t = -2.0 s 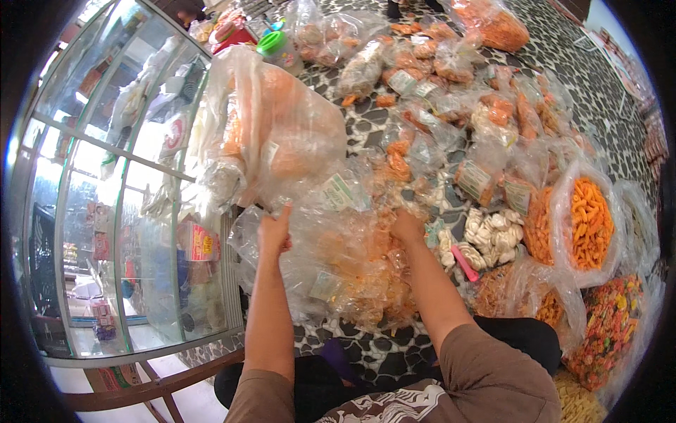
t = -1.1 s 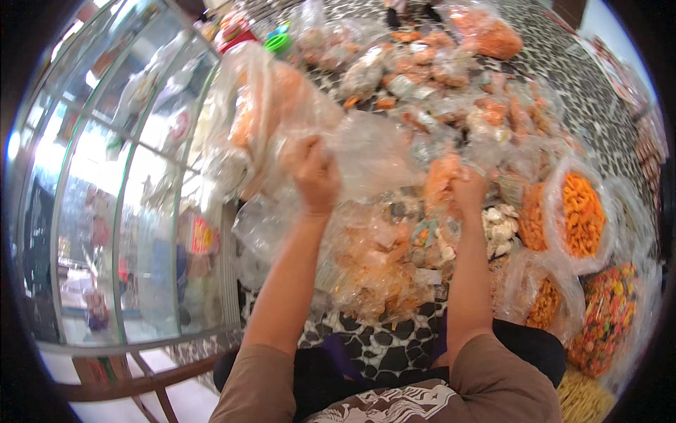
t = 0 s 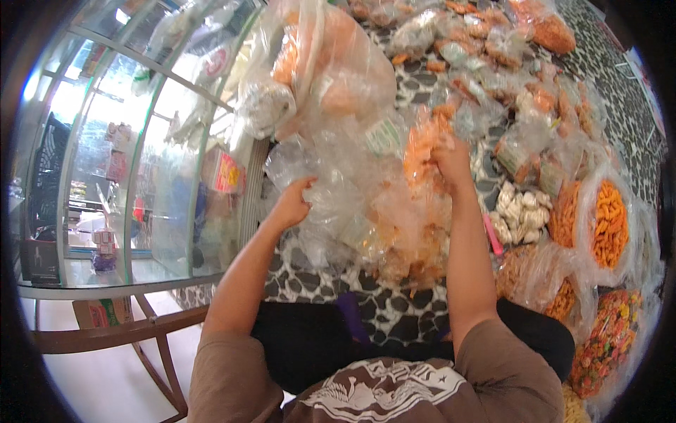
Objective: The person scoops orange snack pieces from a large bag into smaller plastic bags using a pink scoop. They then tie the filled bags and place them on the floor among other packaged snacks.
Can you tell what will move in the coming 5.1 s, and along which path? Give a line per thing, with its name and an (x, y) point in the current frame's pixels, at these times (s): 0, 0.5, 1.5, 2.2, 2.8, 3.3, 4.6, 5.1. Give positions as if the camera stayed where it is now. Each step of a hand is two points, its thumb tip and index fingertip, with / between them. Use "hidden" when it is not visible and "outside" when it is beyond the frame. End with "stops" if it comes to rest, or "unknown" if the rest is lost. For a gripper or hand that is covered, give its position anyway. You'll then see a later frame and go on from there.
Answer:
clear plastic bag: (336, 190) (336, 192) (355, 156) (374, 164) (394, 147) (365, 143) (372, 144) (382, 146)
wad of orange-stained plastic wrappers: (425, 151) (414, 149) (402, 175) (402, 169) (411, 158) (389, 161) (378, 148) (384, 153)
left hand: (317, 202)/(316, 187) (309, 171)/(306, 166) (400, 147)/(404, 150) (394, 170)/(391, 162) (409, 166)/(408, 162) (392, 152)/(367, 148) (377, 158)/(391, 152) (384, 159)/(395, 150)
right hand: (430, 153)/(427, 136) (420, 149)/(420, 131) (406, 169)/(403, 160) (398, 173)/(404, 161) (417, 167)/(422, 162) (391, 172)/(392, 165) (389, 165)/(389, 152) (376, 155)/(372, 151)

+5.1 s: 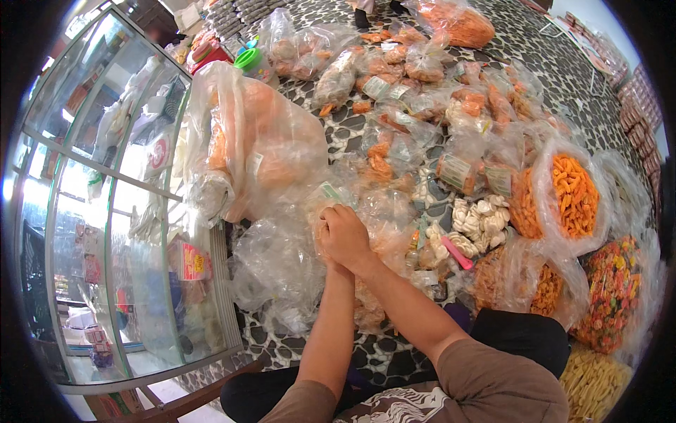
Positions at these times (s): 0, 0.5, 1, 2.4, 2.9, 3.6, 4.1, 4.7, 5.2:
clear plastic bag: (320, 209) (320, 212) (315, 213) (309, 236) (310, 240) (309, 241) (308, 245) (315, 233) (313, 237)
wad of orange-stained plastic wrappers: (324, 215) (325, 214) (318, 212) (312, 227) (313, 232) (312, 235) (312, 237) (318, 225) (316, 231)
small orange snack packet: (379, 150) (379, 150) (379, 150) (379, 150) (379, 150) (373, 151) (371, 163) (419, 114) (386, 118)
left hand: (327, 220)/(335, 208) (328, 226)/(341, 214) (311, 232)/(319, 228) (278, 259)/(284, 255) (279, 266)/(281, 259) (276, 270)/(278, 263) (276, 274)/(277, 267) (283, 258)/(288, 254) (281, 268)/(284, 262)
right hand: (316, 221)/(312, 217) (344, 240)/(344, 227) (329, 236)/(326, 222) (363, 209)/(372, 187) (356, 196)/(355, 184) (375, 165)/(380, 143) (371, 173)/(368, 162) (432, 121)/(439, 102) (399, 170)/(403, 162)

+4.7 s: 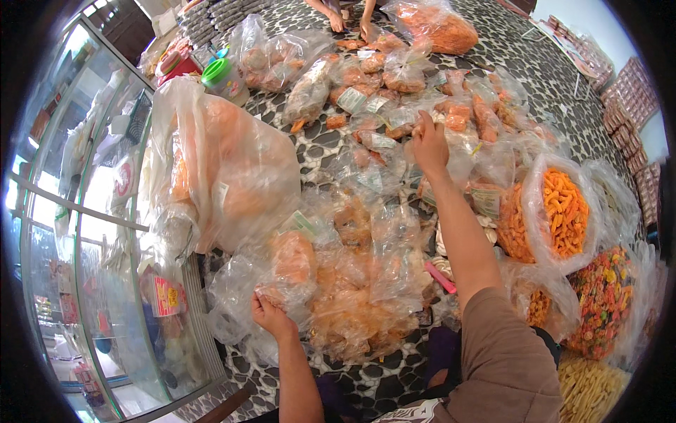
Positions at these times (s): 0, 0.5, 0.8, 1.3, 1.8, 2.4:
bunch of crumpled clear wrappers: (375, 167) (372, 167) (360, 176) (363, 217) (365, 240) (404, 224)
small orange snack packet: (399, 130) (363, 135) stops
left hand: (258, 293)/(263, 288) (256, 302)/(259, 296) (257, 303)/(257, 295) (248, 289)/(248, 284) (273, 266)/(263, 256) (252, 244)/(255, 249)
right hand: (414, 138)/(421, 116) (377, 190)/(381, 181) (357, 198)/(347, 177) (357, 226)/(352, 213) (352, 264)/(341, 242) (420, 186)/(415, 186)

